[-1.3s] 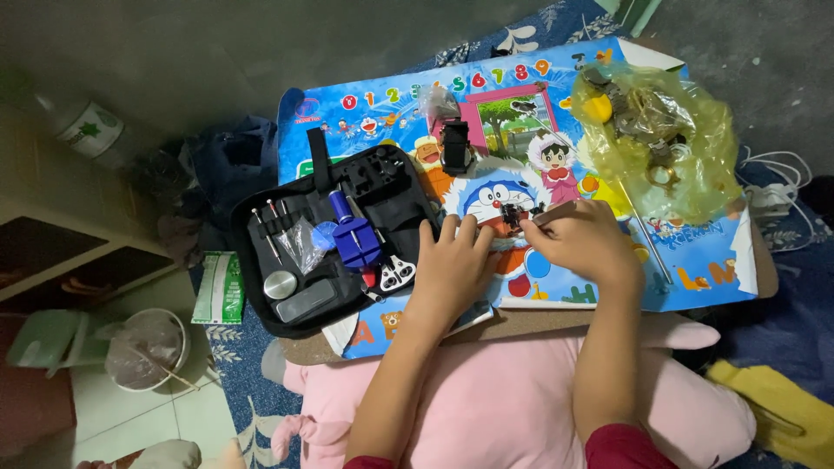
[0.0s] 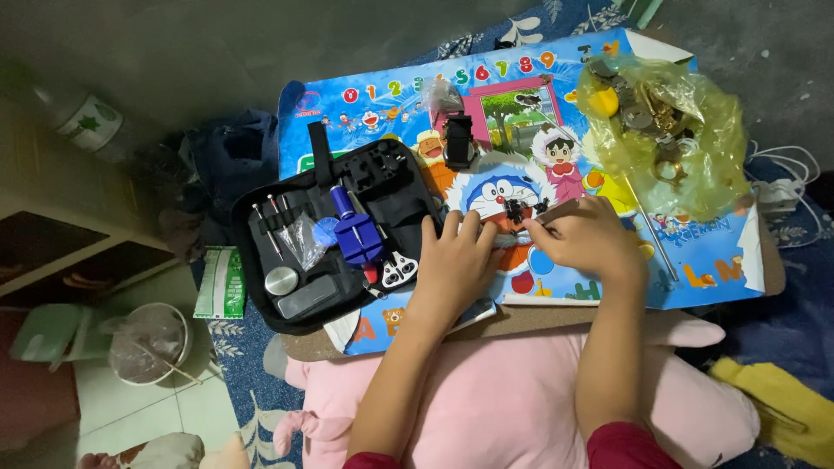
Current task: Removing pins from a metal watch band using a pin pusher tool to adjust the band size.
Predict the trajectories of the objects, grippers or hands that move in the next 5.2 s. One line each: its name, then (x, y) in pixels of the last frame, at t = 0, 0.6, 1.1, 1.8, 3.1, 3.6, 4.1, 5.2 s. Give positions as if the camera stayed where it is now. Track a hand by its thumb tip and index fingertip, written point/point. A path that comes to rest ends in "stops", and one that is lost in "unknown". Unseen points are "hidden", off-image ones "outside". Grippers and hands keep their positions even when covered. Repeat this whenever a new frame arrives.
metal tweezers: (556, 211) (558, 209) (560, 209) (556, 210) (588, 194) (592, 192) (553, 208) (546, 208)
right hand: (532, 223)/(552, 247) (527, 214)/(551, 242) (530, 214)/(555, 242) (526, 217)/(552, 246) (562, 203)/(578, 242) (562, 203)/(576, 243) (531, 214)/(553, 253) (521, 218)/(541, 250)

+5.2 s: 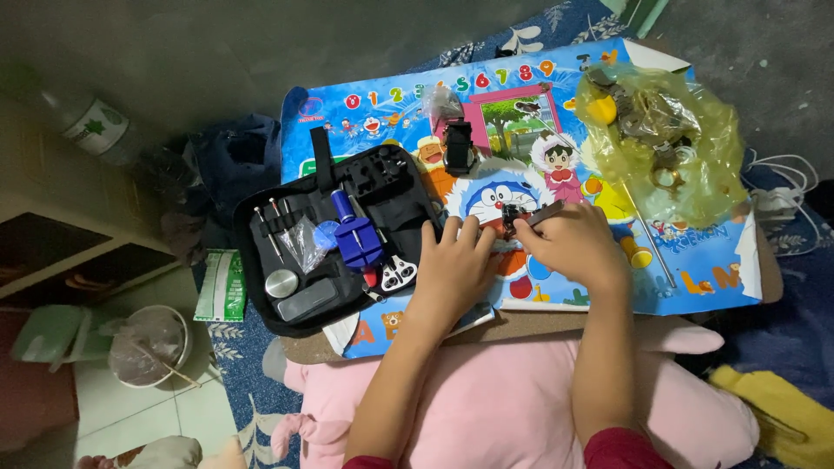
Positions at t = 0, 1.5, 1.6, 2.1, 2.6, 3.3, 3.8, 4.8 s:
metal tweezers: (545, 214) (544, 221) (549, 220) (551, 219) (543, 218) (550, 232) (551, 231) (584, 209)
right hand: (520, 224)/(540, 255) (522, 230)/(544, 256) (526, 230)/(546, 256) (523, 229)/(544, 251) (520, 228)/(540, 254) (530, 233)/(550, 267) (536, 227)/(549, 262) (556, 209)/(594, 247)

